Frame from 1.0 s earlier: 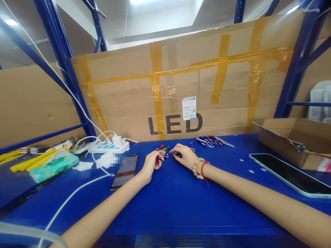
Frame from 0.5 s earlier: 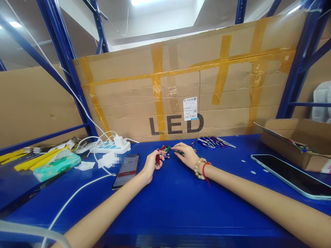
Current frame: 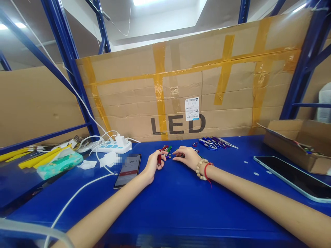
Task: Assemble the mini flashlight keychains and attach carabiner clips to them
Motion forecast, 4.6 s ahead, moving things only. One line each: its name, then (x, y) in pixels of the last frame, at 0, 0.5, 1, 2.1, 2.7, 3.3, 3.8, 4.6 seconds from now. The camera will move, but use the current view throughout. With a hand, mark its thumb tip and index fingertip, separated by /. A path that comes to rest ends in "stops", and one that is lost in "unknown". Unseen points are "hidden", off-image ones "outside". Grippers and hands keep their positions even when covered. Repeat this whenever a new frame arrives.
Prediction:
red mini flashlight: (159, 159) (160, 160) (159, 160) (159, 159) (167, 155) (169, 159) (168, 160) (156, 152)
left hand: (162, 152)/(167, 153) (163, 152)/(167, 154) (163, 152)/(167, 154) (162, 151)/(167, 153) (170, 154)/(172, 158) (173, 159)/(174, 165) (171, 160)/(176, 161) (163, 148)/(164, 154)
right hand: (173, 158)/(173, 155) (175, 156)/(172, 156) (175, 157)/(173, 155) (175, 157)/(175, 158) (174, 149)/(173, 150) (173, 155)/(175, 157) (172, 157)/(176, 160) (191, 135)/(189, 137)

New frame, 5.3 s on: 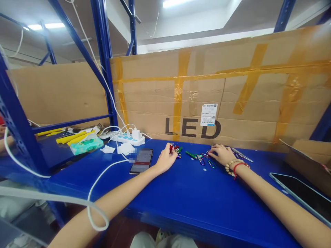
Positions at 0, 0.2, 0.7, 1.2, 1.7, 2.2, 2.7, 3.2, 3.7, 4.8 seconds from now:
red mini flashlight: (171, 149) (176, 150) (184, 148) (177, 148) (173, 145) (175, 149) (176, 149) (178, 150) (177, 151) (180, 153)
red carabiner clip: hidden hidden hidden (187, 148) (185, 151) (187, 154) (185, 154) (190, 152) (188, 154) (186, 154)
left hand: (175, 153)/(173, 152) (180, 156)/(177, 153) (189, 151)/(186, 150) (183, 145)/(185, 150) (181, 142)/(183, 145) (185, 150)/(183, 153) (188, 151)/(181, 151) (191, 149)/(183, 153) (189, 151)/(181, 153) (186, 154)/(182, 156)
right hand: (209, 152)/(209, 154) (212, 155)/(212, 156) (212, 152)/(213, 147) (192, 150)/(191, 149) (187, 151)/(185, 150) (191, 153)/(191, 155) (186, 155)/(185, 155) (190, 152)/(192, 150) (186, 154)/(185, 152) (186, 158)/(185, 160)

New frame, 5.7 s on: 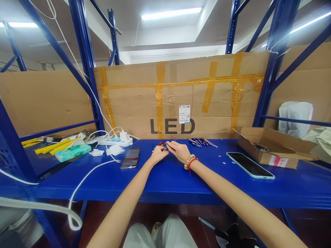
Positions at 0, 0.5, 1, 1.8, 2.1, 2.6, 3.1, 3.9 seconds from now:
red mini flashlight: (163, 148) (162, 147) (161, 145) (183, 137) (200, 135) hidden hidden hidden
left hand: (170, 149)/(166, 153) (169, 147)/(168, 149) (165, 145)/(165, 147) (162, 145)/(161, 146) (161, 143)/(160, 144) (161, 143)/(160, 144) (161, 143)/(160, 144) (157, 149)/(160, 148)
right hand: (168, 146)/(165, 143) (168, 146)/(164, 143) (170, 146)/(165, 144) (187, 134)/(185, 136) (205, 132)/(202, 132) (205, 134)/(206, 134) (194, 140)/(194, 141) (195, 143)/(194, 142)

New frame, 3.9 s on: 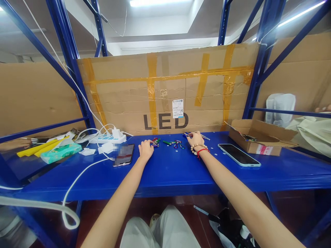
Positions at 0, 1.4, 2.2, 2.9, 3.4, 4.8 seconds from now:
purple mini flashlight: hidden (152, 140) (155, 141) (157, 143) stops
left hand: (151, 145)/(154, 144) (155, 140)/(154, 140) (158, 141)/(159, 140) (162, 144)/(160, 146) (161, 144)/(162, 144) (160, 143)/(161, 143)
right hand: (188, 137)/(188, 136) (170, 144)/(166, 142) (162, 150)/(158, 146) (166, 145)/(164, 146) (163, 141)/(158, 138) (163, 144)/(157, 138)

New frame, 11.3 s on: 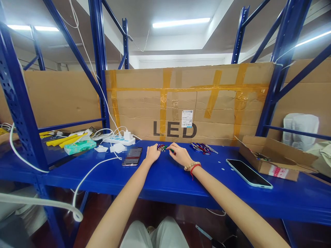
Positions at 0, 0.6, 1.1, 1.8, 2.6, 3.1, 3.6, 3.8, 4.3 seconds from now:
purple mini flashlight: (159, 147) (159, 147) (156, 143) (162, 148) (163, 149) (163, 149) (155, 144) (155, 144) (150, 142)
green carabiner clip: hidden hidden hidden hidden (168, 146) (167, 146) (187, 139) (185, 144) hidden
left hand: (163, 148)/(161, 148) (163, 147)/(161, 149) (160, 142)/(159, 143) (165, 148)/(165, 151) (166, 151)/(166, 151) (166, 150)/(165, 149) (159, 142)/(158, 143) (159, 142)/(159, 142) (154, 141)/(153, 141)
right hand: (170, 150)/(167, 150) (170, 151)/(167, 151) (159, 162)/(158, 157) (166, 156)/(166, 157) (167, 149)/(165, 150) (166, 150)/(165, 151) (187, 141)/(185, 140) (186, 144)/(183, 144) (172, 152)/(170, 149)

